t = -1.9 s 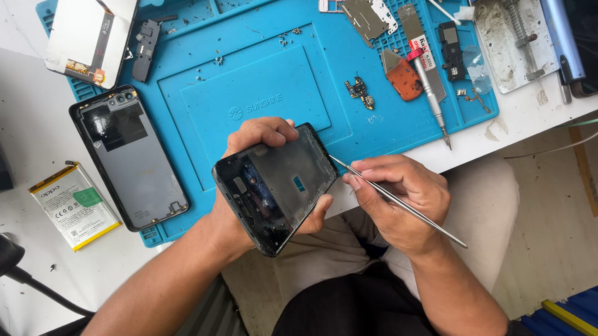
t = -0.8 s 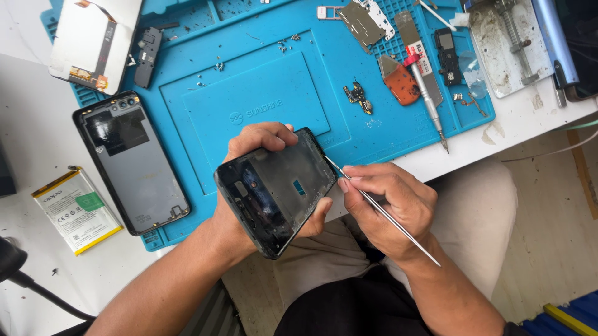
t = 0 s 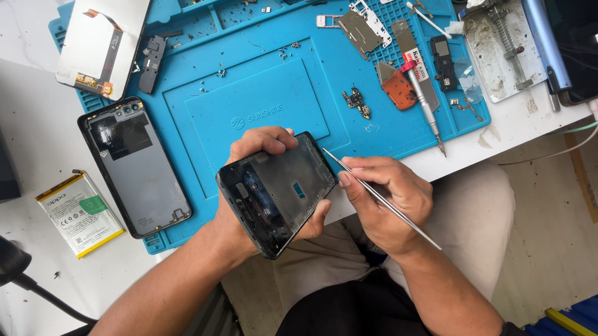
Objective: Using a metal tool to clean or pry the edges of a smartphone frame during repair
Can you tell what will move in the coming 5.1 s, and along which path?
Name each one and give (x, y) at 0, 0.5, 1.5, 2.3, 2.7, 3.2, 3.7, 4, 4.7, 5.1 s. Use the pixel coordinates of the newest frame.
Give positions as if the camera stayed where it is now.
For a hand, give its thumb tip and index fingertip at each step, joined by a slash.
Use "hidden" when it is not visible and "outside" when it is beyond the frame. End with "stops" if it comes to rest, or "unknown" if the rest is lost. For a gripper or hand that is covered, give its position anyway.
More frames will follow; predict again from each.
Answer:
metal tweezers: (382, 199) (379, 201) (477, 230) (392, 193) (389, 193) (385, 193) (384, 193) (384, 193) (371, 192) (377, 197)
right hand: (341, 175)/(352, 173) (338, 178)/(349, 175) (432, 228)/(389, 220) (353, 176)/(363, 175) (353, 176)/(362, 176) (348, 177)/(359, 173) (346, 176)/(359, 174) (347, 177)/(360, 175) (339, 171)/(348, 171) (346, 177)/(355, 178)

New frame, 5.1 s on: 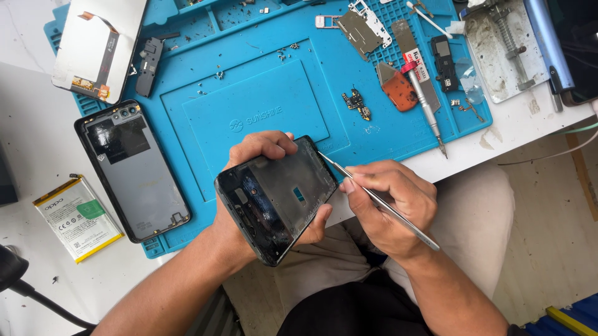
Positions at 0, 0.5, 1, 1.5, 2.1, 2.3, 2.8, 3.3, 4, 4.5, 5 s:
black smartphone frame: (276, 199) (276, 199) (276, 200) (275, 199) (274, 199) (275, 199) (275, 199) (271, 197) (254, 163) (251, 191) (244, 235)
metal tweezers: (378, 201) (369, 191) (376, 196) (367, 192) (371, 189) (372, 193) (368, 192) (359, 190) (383, 172) (441, 212) (404, 190)
left hand: (323, 214)/(282, 154) (324, 214)/(283, 155) (324, 215)/(281, 154) (323, 216)/(282, 154) (323, 215)/(280, 153) (323, 215)/(280, 153) (324, 215)/(279, 153) (320, 214)/(278, 150) (292, 187)/(258, 126) (282, 237)/(270, 148) (259, 292)/(272, 178)
right hand: (347, 180)/(356, 181) (338, 170)/(346, 171) (344, 178)/(354, 176) (337, 172)/(345, 172) (344, 173)/(350, 170) (343, 175)/(350, 173) (340, 172)/(347, 171) (330, 170)/(340, 169) (351, 161)/(361, 160) (391, 177)/(379, 169) (344, 191)/(361, 216)

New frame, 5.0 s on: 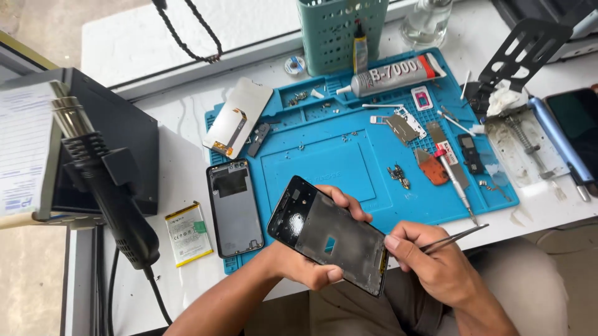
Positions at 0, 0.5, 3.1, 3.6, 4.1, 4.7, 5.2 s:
metal tweezers: (439, 244) (416, 255) hidden hidden hidden hidden (427, 273)
left hand: (335, 267)/(345, 206) (313, 223)/(313, 156) (331, 209)/(349, 182) (333, 215)/(351, 189) (332, 211)/(350, 186) (332, 214)/(349, 186) (322, 193)/(327, 165)
right hand: (389, 239)/(403, 263) (378, 252)/(389, 282) (387, 270)/(387, 276) unknown

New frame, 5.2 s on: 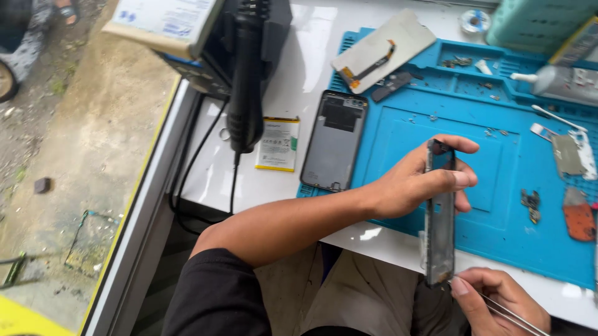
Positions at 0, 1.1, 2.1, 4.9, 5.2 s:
black smartphone frame: (440, 213) (447, 213) (456, 217) (420, 201) (441, 203)
metal tweezers: (509, 315) (464, 293) outside hidden (493, 326)
left hand: (468, 178)/(479, 151) (472, 181)/(479, 144) (481, 188)/(487, 152) (431, 183)/(440, 136) (452, 184)/(455, 129)
right hand: (456, 277)/(458, 281) (472, 306)/(462, 295) (454, 294)/(456, 276) (488, 309)/(461, 297) (481, 304)/(455, 281)

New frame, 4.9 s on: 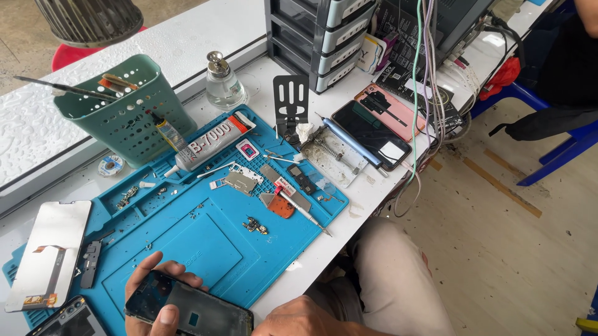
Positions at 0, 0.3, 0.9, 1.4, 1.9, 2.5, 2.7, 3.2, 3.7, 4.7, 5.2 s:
black smartphone frame: (190, 311) (189, 307) (188, 302) (188, 302) (190, 303) (184, 310) (183, 312) (177, 314) (169, 321) (154, 313) (158, 308)
metal tweezers: hidden outside (298, 333) (300, 333) (299, 332) (313, 327) (317, 321) (312, 312) (315, 293) (318, 283) (301, 295)
left hand: (171, 302)/(157, 255) (161, 305)/(150, 250) (165, 297)/(149, 250) (165, 298)/(151, 251) (165, 298)/(152, 252) (159, 305)/(147, 257) (161, 301)/(146, 256) (160, 298)/(127, 261) (157, 319)/(129, 258) (141, 315)/(128, 263) (149, 305)/(129, 271)
right hand: outside outside outside/(249, 327) outside/(250, 327) outside/(250, 327) outside/(259, 324) (262, 335)/(262, 320) (267, 316)/(266, 299) (280, 296)/(283, 284) (285, 285)/(297, 275) (269, 290)/(273, 289)

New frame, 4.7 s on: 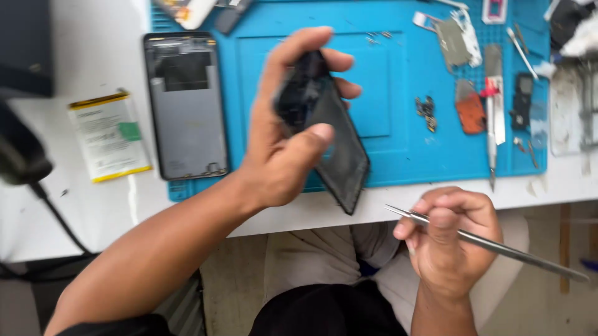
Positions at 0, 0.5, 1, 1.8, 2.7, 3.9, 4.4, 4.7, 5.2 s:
black smartphone frame: (324, 133) (332, 131) (333, 135) (317, 124) (322, 127) (322, 129) (319, 126) (327, 140) (312, 121)
metal tweezers: (486, 243) (444, 233) (437, 229) (419, 226) (433, 231) (424, 233) (415, 231) (407, 227) (427, 228)
left hand: (323, 127)/(325, 39) (333, 120)/(321, 52) (342, 125)/(323, 55) (314, 96)/(311, 44) (323, 107)/(317, 46) (318, 111)/(320, 54) (311, 101)/(315, 52) (319, 113)/(331, 63) (303, 96)/(317, 37)
right hand: (443, 213)/(443, 207) (403, 196)/(410, 200) (394, 192)/(405, 196) (391, 193)/(396, 194) (395, 195)/(407, 199) (388, 195)/(399, 199) (382, 195)/(391, 199) (376, 192)/(384, 195) (386, 191)/(399, 197)

